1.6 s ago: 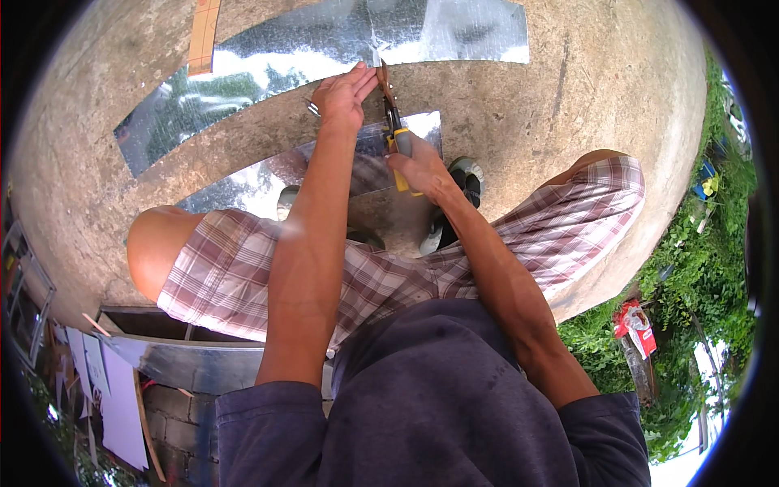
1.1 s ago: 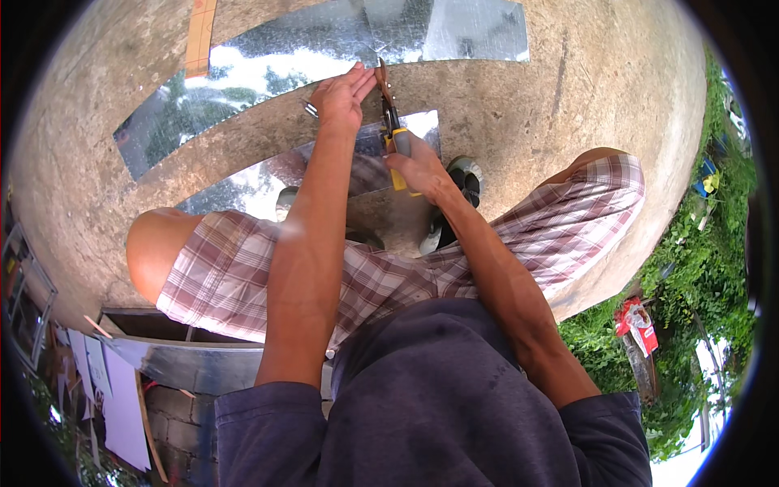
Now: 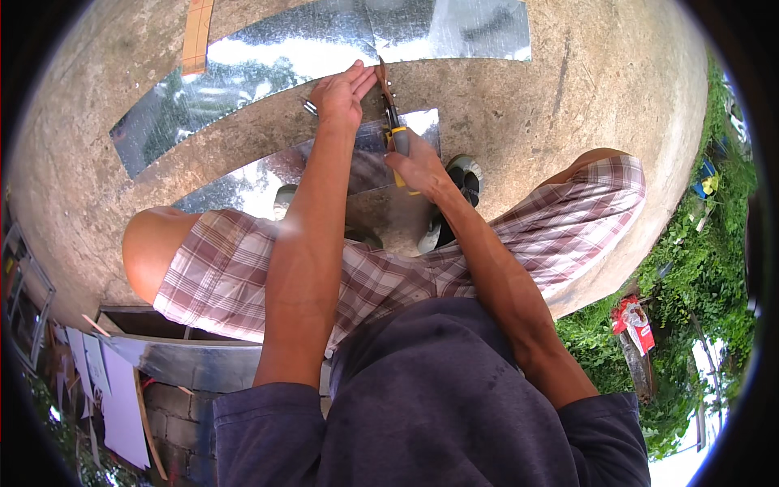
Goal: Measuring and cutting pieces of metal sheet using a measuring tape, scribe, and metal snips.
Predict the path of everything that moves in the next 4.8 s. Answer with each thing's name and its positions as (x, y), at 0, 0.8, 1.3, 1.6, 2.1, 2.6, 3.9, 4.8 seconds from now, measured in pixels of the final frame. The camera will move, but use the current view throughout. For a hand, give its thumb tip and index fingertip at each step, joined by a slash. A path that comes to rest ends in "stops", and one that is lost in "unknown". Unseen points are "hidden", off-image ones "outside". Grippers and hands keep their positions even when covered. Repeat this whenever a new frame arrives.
right hand: (388, 156)/(394, 148) (384, 158)/(394, 136) (387, 155)/(392, 143) (386, 153)/(391, 142) (384, 151)/(392, 143) (383, 147)/(390, 137) (383, 141)/(392, 139) (382, 137)/(392, 136)

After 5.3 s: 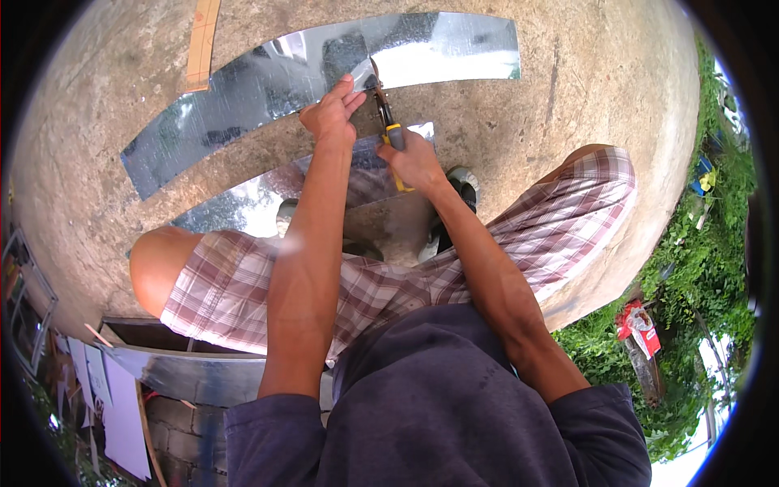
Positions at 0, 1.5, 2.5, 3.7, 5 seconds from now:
yellow-handled metal snips: (388, 121) (386, 113) (385, 108) (387, 100) (392, 102)
left hand: (351, 78)/(343, 83) (353, 81)/(347, 85) (355, 81)/(349, 85) (361, 83)/(356, 87) (362, 82)/(359, 85)
right hand: (380, 150)/(390, 146) (372, 139)/(388, 142) (371, 132)/(387, 139) (372, 124)/(384, 132) (374, 119)/(389, 122)

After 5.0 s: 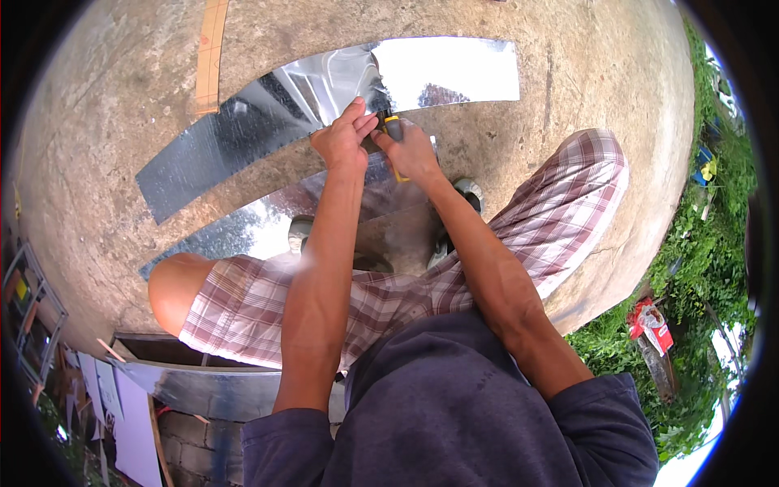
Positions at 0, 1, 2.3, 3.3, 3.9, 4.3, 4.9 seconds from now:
yellow-handled metal snips: (389, 118) (390, 117) (390, 115) (419, 67) stops
shorter shiny metal strip: (268, 114) (266, 114) (264, 115) (240, 134) (234, 156) (234, 178) (249, 217)
left hand: (361, 100)/(359, 104) (360, 98)/(357, 102) (360, 97)/(356, 100) (338, 104)/(339, 116) (257, 165)/(265, 171) (239, 193)/(244, 194) (258, 249)/(256, 264)
right hand: (375, 135)/(389, 138) (373, 129)/(388, 133) (371, 123)/(383, 125) (368, 80)/(383, 86) (361, 130)/(364, 126) (344, 150)/(350, 149) (350, 191)/(356, 187)

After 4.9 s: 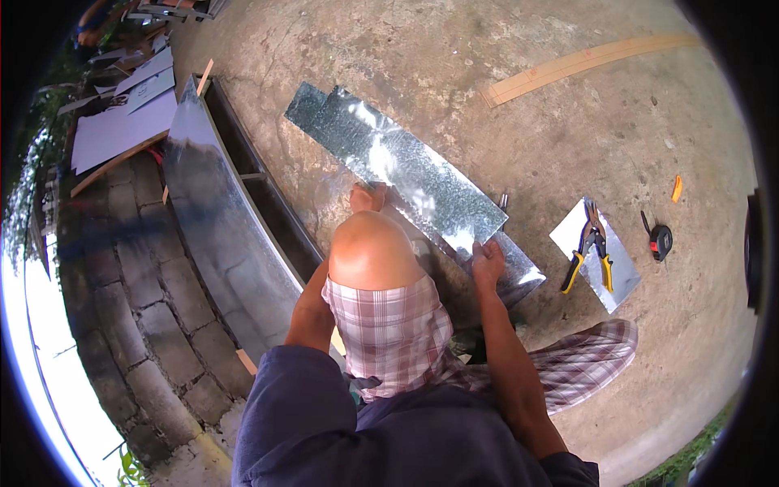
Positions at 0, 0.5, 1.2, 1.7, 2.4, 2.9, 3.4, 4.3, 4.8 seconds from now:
shorter shiny metal strip: (409, 168) (376, 158) (366, 151) (356, 145) (365, 152) (375, 156) stops
longer shiny metal strip: (428, 228) (434, 206) (443, 220) (406, 187) (424, 202) (445, 217) (448, 219) (439, 216) (474, 239)
left hand: (384, 188)/(368, 191) (367, 168)/(337, 166) (370, 172)/(351, 161) (367, 171)/(352, 165) (385, 177)/(351, 163) (391, 193)/(349, 160) (390, 192)/(349, 160) (392, 191)/(349, 160) (424, 202)/(445, 190)
right hand: (474, 243)/(479, 246) (434, 221)/(436, 227) (436, 220)/(437, 229) (438, 222)/(439, 231) (440, 223)/(442, 229) (494, 228)/(497, 232) (499, 218)/(513, 218) (438, 213)/(448, 217) (442, 212)/(450, 215)

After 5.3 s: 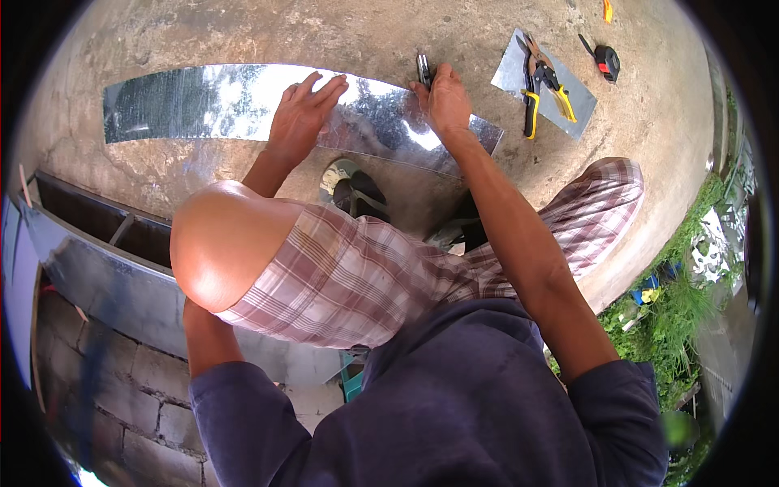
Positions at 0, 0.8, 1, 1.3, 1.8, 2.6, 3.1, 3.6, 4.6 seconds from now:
longer shiny metal strip: (347, 117) (347, 117) (347, 117) (347, 117) (347, 117) (347, 117) (347, 117) (347, 117) (363, 119)
slim metal scribe: (424, 69) (357, 92) (355, 94) (356, 94) (348, 119) (342, 140) (338, 149) (337, 166) (416, 99)
left hand: (320, 116)/(344, 86) (325, 119)/(347, 81) (325, 119)/(347, 80) (327, 115)/(348, 81) (325, 111)/(346, 82) (325, 121)/(348, 82) (327, 125)/(349, 82) (325, 127)/(345, 79) (333, 141)/(345, 111)
right hand: (420, 82)/(440, 76) (350, 107)/(364, 110) (347, 110)/(361, 115) (346, 110)/(360, 115) (339, 134)/(351, 141) (333, 159)/(344, 165) (333, 166)/(342, 175) (339, 174)/(347, 178) (413, 116)/(422, 94)

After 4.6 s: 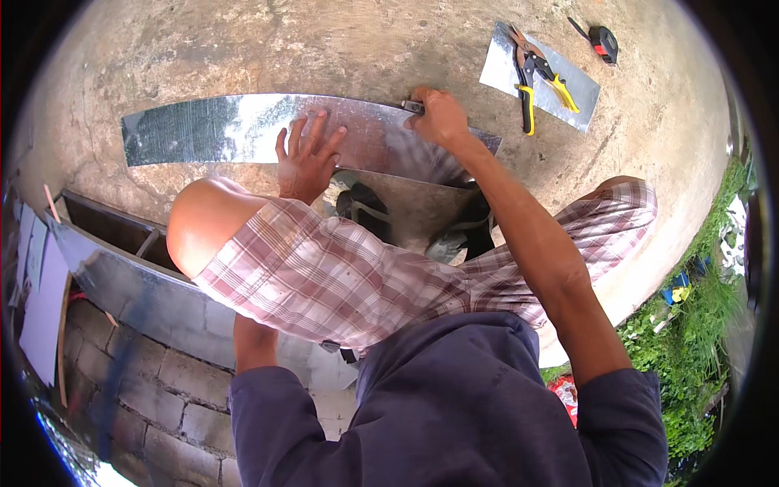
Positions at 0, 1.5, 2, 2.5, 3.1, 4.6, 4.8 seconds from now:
yellow-handled metal snips: (534, 77) (536, 95) (538, 96) (517, 127) (487, 130) (451, 120) (450, 118)
longer shiny metal strip: (359, 134) (450, 38) (400, 36) (384, 24) (385, 22) (390, 32) (390, 31)
slim metal scribe: (414, 107) (593, 56) stops
left hand: (334, 157)/(341, 127) (385, 83)/(382, 80) (402, 70)/(398, 69) (395, 46)/(394, 54) (410, 41)/(403, 45) (422, 54)/(414, 53) (422, 54)/(415, 54)
right hand: (411, 125)/(419, 102) (568, 100)/(594, 96) (520, 122)/(574, 96) (515, 156)/(512, 158) (474, 150)/(476, 153) (449, 154)/(450, 153) (448, 154)/(449, 154)

